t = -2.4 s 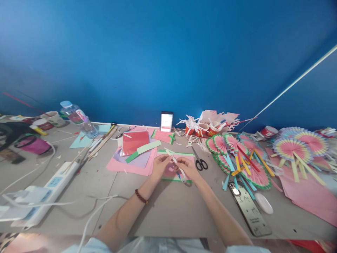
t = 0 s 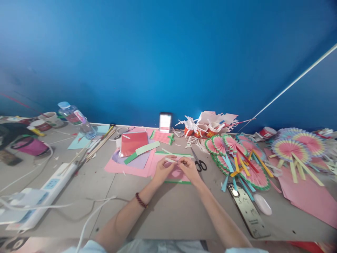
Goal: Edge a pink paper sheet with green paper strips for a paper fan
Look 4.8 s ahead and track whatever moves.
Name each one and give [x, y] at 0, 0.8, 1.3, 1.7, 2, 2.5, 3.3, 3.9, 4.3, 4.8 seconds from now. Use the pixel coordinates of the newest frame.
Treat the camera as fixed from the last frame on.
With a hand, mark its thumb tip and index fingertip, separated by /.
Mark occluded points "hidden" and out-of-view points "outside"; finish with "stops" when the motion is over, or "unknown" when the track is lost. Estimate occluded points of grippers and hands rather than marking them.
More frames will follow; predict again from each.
thin roll of double-sided tape: [183, 164] [185, 156] [181, 149] [181, 144] stops
left hand: [176, 163]/[176, 162] [178, 165]/[178, 166] [176, 161]/[174, 157] [176, 162]/[172, 156] [176, 161]/[170, 155] [179, 164]/[172, 159] [171, 158]/[170, 159] stops
right hand: [179, 164]/[179, 165] [189, 155]/[190, 159] [185, 154]/[187, 157] [181, 147]/[182, 150] [180, 148]/[179, 146] [174, 155]/[174, 157] stops

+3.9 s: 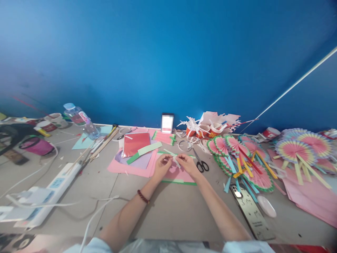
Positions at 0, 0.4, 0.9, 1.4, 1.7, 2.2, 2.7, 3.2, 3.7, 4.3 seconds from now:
light green paper strip: [176, 162] [176, 162] [174, 160] [174, 160] [174, 160] [173, 159] [173, 157] [174, 157] [174, 157] [183, 167]
white tape backing strip: hidden hidden hidden hidden hidden [180, 149] [196, 139] [191, 123] [191, 122] hidden
left hand: [173, 159]/[172, 158] [173, 160]/[173, 160] [173, 159]/[172, 160] [174, 159]/[174, 160] [174, 160]/[174, 162] [172, 157]/[171, 159] [169, 156]/[169, 158] [171, 157]/[170, 159] [172, 158]/[171, 159] [180, 165]/[180, 166]
right hand: [176, 157]/[177, 160] [176, 158]/[177, 160] [177, 158]/[175, 159] [176, 159]/[172, 159] [176, 160]/[172, 160] [182, 153]/[182, 154] [203, 139]/[201, 139] [194, 126]/[193, 127] [193, 124]/[192, 127] [180, 164]/[179, 172]

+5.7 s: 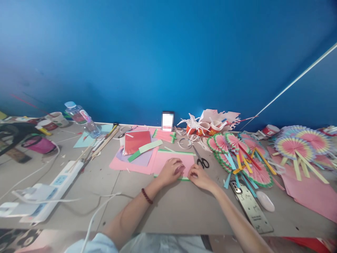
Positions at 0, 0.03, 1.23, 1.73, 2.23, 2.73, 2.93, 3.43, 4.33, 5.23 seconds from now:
pink paper sheet with green edges: [176, 164] [176, 164] [176, 164] [176, 164] [176, 164] [176, 164] [176, 164] [176, 164] [177, 165] [175, 176]
left hand: [182, 170]/[185, 167] [182, 171]/[185, 167] [185, 178]/[186, 168] [184, 178]/[186, 167] [184, 178]/[185, 167] [184, 178]/[185, 167] [184, 178]/[185, 167] [184, 178]/[186, 167] [185, 174]/[186, 162] [168, 211]/[172, 191]
right hand: [190, 176]/[189, 179] [190, 176]/[189, 179] [189, 177]/[189, 179] [195, 175]/[198, 179] [196, 176]/[197, 179] [197, 177]/[197, 179] [197, 177]/[197, 179] [203, 178]/[199, 172] [194, 194]/[191, 180] [193, 184]/[191, 177]

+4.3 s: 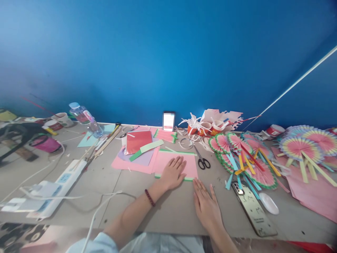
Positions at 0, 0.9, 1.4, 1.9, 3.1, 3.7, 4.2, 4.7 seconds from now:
pink paper sheet with green edges: [177, 165] [174, 174] [170, 180] [178, 202] [179, 180] [177, 161] [177, 166] [175, 161]
left hand: [186, 174]/[187, 162] [168, 211]/[172, 190] [176, 237]/[170, 195] [161, 234]/[169, 222] [159, 189]/[169, 187] [162, 167]/[169, 165] [160, 176]/[166, 175] [178, 183]/[180, 180]
right hand: [195, 194]/[192, 180] [193, 184]/[192, 177] [170, 170]/[164, 160] [173, 158]/[171, 152] [183, 157]/[183, 159] [190, 164]/[186, 162] [194, 180]/[187, 172] [187, 179]/[184, 168]

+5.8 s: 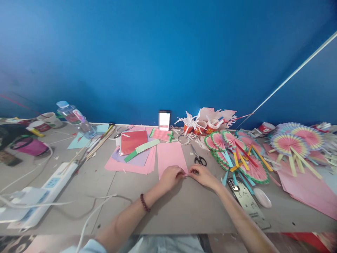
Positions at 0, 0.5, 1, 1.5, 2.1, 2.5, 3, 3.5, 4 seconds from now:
left hand: [186, 175]/[185, 176] [183, 175]/[184, 176] [182, 178]/[186, 178] [182, 178]/[186, 178] [182, 177]/[187, 179] [182, 176]/[187, 179] [178, 177]/[179, 176] stops
right hand: [189, 173]/[189, 175] [190, 174]/[190, 176] [190, 174]/[189, 175] [194, 187]/[187, 178] [194, 189]/[187, 177] stops

